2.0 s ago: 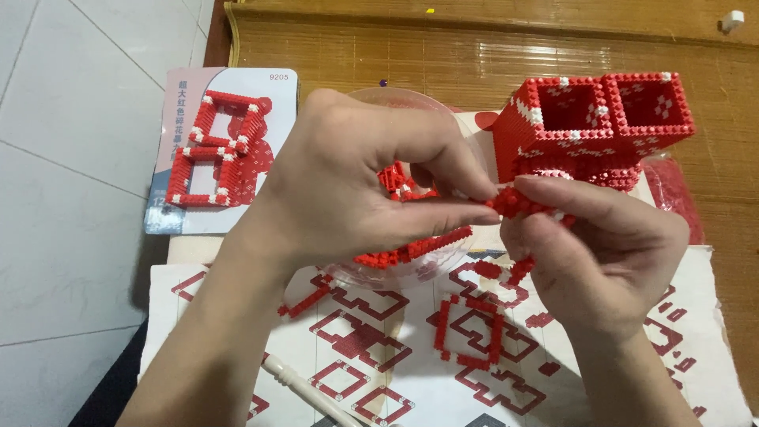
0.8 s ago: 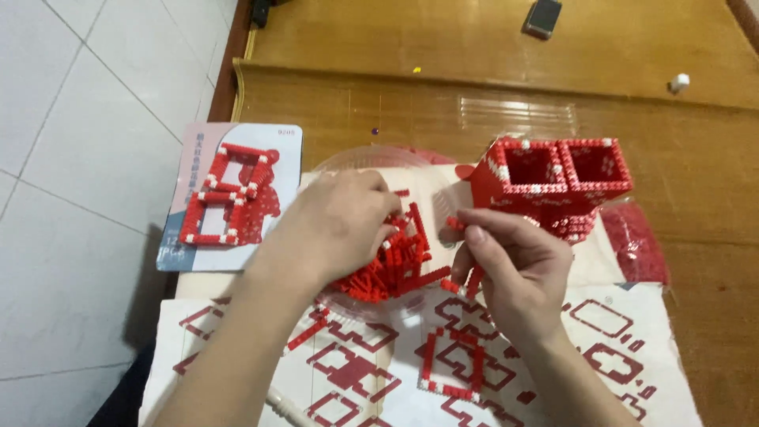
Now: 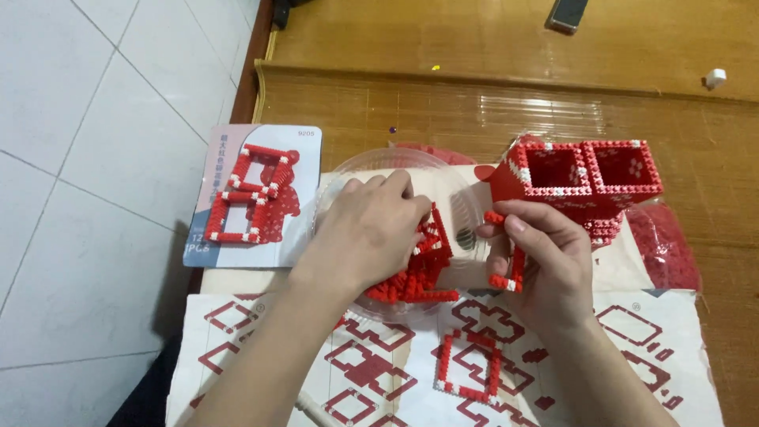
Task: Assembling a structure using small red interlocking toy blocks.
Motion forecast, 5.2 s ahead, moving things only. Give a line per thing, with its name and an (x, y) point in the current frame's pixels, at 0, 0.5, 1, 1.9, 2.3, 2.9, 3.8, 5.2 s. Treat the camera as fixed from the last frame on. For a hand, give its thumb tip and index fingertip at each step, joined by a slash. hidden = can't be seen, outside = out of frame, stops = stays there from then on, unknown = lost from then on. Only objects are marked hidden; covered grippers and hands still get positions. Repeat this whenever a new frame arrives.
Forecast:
red and white partial block frame: (512, 255) (506, 260) (512, 264) (505, 267) (504, 259) (498, 260) (492, 260) (487, 260)
left hand: (413, 237)/(412, 217) (425, 233)/(416, 227) (407, 227)/(405, 244) (444, 248)/(460, 230) (406, 245)/(400, 216) (412, 225)/(440, 204) (425, 242)/(442, 207) (395, 195)/(406, 215)
right hand: (517, 222)/(503, 203) (510, 227)/(496, 210) (512, 226)/(501, 211) (513, 238)/(515, 225) (512, 235)/(512, 220) (507, 235)/(506, 217) (493, 250)/(495, 216) (490, 256)/(489, 216)

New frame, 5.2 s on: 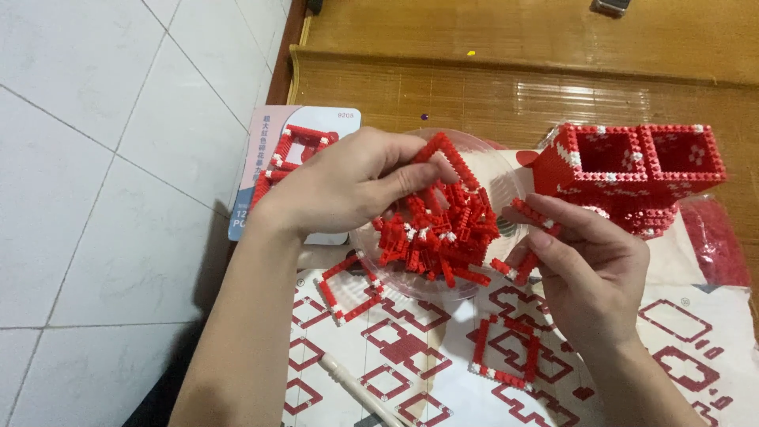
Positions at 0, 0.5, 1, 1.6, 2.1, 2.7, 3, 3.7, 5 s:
red and white partial block frame: (529, 243) (531, 243) (526, 237) (532, 230) (519, 231) (606, 180) (568, 207) hidden (543, 277)
angled red block section: (448, 160) (451, 182) (443, 187) hidden hidden hidden hidden hidden hidden
U-shaped red block section: hidden hidden hidden (450, 155) (505, 238) (519, 253) hidden hidden hidden
short red block piece: hidden hidden hidden hidden hidden hidden hidden (553, 207) (512, 229)
left hand: (443, 171)/(450, 193) (433, 208)/(463, 189) (388, 232)/(398, 217) (410, 179)/(433, 189) (462, 228)/(481, 241) (517, 282)/(517, 269) (511, 260)/(516, 198) (489, 239)/(488, 236) (507, 224)/(499, 224)
right hand: (532, 239)/(533, 199) (534, 237)/(536, 198) (538, 227)/(535, 190) (552, 213)/(545, 185) (533, 250)/(513, 222) (588, 204)/(570, 201) (566, 221)/(556, 209) (532, 221)/(526, 229) (553, 281)/(553, 236)

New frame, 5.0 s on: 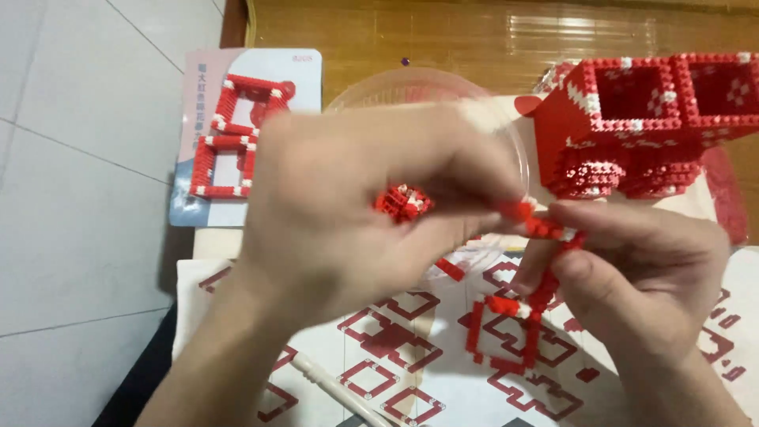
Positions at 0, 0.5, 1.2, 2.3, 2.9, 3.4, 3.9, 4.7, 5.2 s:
red and white partial block frame: (551, 261) (552, 265) (571, 260) (552, 251) (542, 243) (545, 243) (545, 245) (543, 266) (521, 255)
short red block piece: (519, 211) (500, 243) (527, 254) (513, 249) (509, 251) (508, 247) (506, 248) hidden hidden
left hand: (512, 204)/(502, 206) (475, 237)/(473, 232) (510, 276)/(520, 265) (506, 281)/(502, 256) (501, 274)/(493, 242) (502, 274)/(496, 249) (503, 273)/(493, 260) (484, 271)/(476, 228) (479, 295)/(475, 253)
right hand: (565, 265)/(565, 207) (559, 260)/(563, 224) (565, 261)/(605, 238) (554, 248)/(585, 246) (553, 238)/(574, 239) (552, 243)/(576, 241) (546, 253)/(575, 253) (575, 285)/(567, 242) unknown

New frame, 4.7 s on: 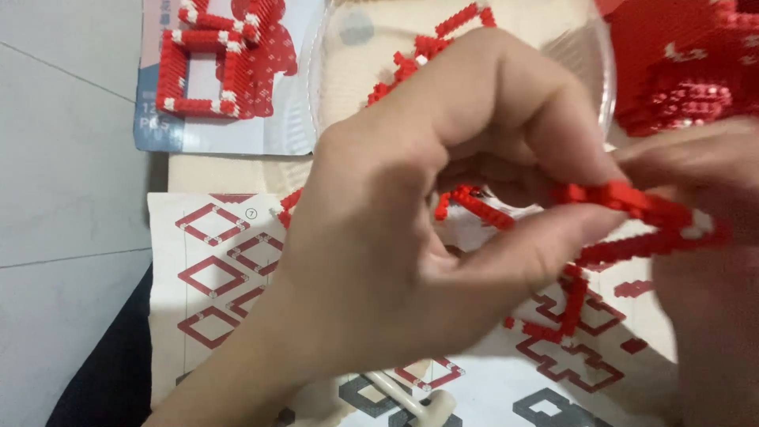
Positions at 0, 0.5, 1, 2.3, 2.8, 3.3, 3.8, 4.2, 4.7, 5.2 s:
red and white partial block frame: (646, 223) (614, 206) (624, 253) hidden hidden (673, 185) (662, 166) (661, 201) (665, 217) (667, 233)
long red block strip: hidden hidden hidden (482, 90) (499, 105) (500, 89) (456, 72) (456, 72) hidden hidden
small red block connector: hidden hidden hidden hidden hidden hidden hidden hidden (567, 180) (607, 233)
left hand: (568, 226)/(565, 160) (536, 257)/(539, 200) (597, 260)/(640, 187) (422, 140)/(378, 189) (441, 109)/(426, 135) (433, 79)/(451, 101) (418, 190)/(441, 159) (421, 160)/(413, 169) (558, 197)/(603, 159) (593, 251)/(635, 190)

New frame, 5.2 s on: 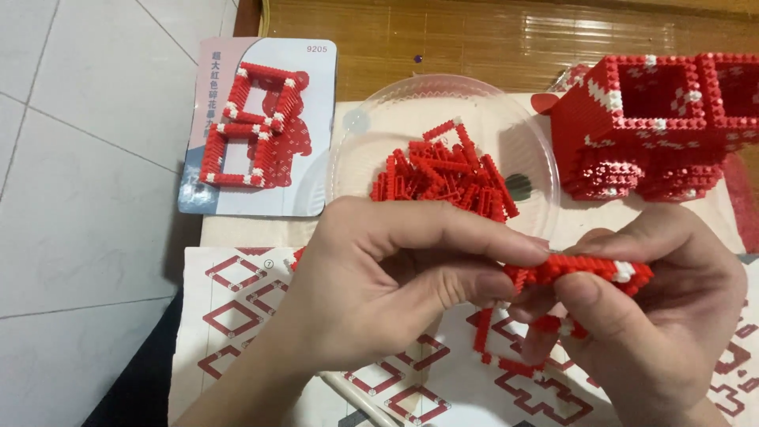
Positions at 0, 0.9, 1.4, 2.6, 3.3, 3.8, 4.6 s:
red and white partial block frame: (587, 279) (582, 286) (575, 282) (574, 273) (578, 266) (590, 271) (587, 263)
small red block connector: (517, 276) (521, 284) (520, 281) (515, 272) (515, 261) (525, 273) (524, 260)
left hand: (509, 288)/(532, 250) (506, 299)/(523, 265) (504, 296)/(522, 262) (500, 284)/(509, 256) (508, 270)/(519, 239) (511, 288)/(528, 250) (513, 268)/(524, 237)
right hand: (567, 278)/(594, 263) (553, 284)/(576, 270) (552, 275)/(581, 272) (548, 264)/(583, 254) (552, 252)/(587, 253) (572, 269)/(606, 260) (565, 249)/(602, 252)

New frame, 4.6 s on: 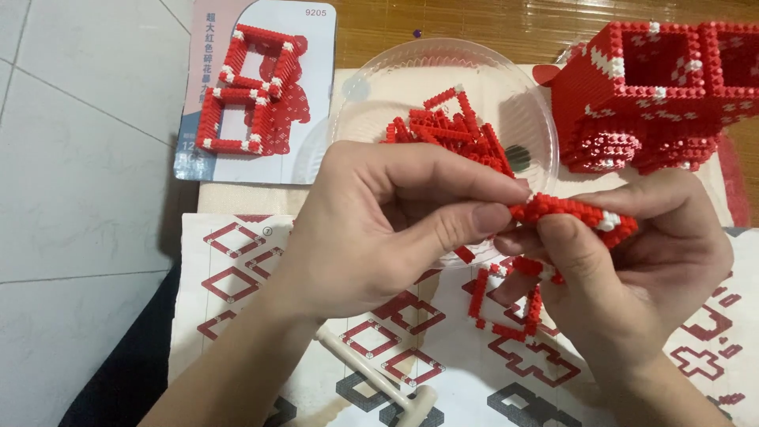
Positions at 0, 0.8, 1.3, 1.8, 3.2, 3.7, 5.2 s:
red and white partial block frame: (579, 223) (619, 190) (606, 184) (582, 217) (573, 225) (575, 220) (566, 208)
small red block connector: (519, 212) (480, 139) (492, 161) (509, 211) (502, 216) (509, 205) (504, 192)
left hand: (508, 220)/(520, 190) (455, 202)/(460, 164) (467, 210)/(482, 178) (497, 218)/(522, 189) (491, 226)/(515, 190) (493, 212)/(518, 180) (492, 193)/(515, 168)
right hand: (558, 209)/(593, 213) (653, 148)/(638, 134) (589, 213)/(580, 204) (554, 233)/(603, 187) (544, 241)/(596, 209) (542, 224)/(590, 204) (529, 209)/(570, 191)

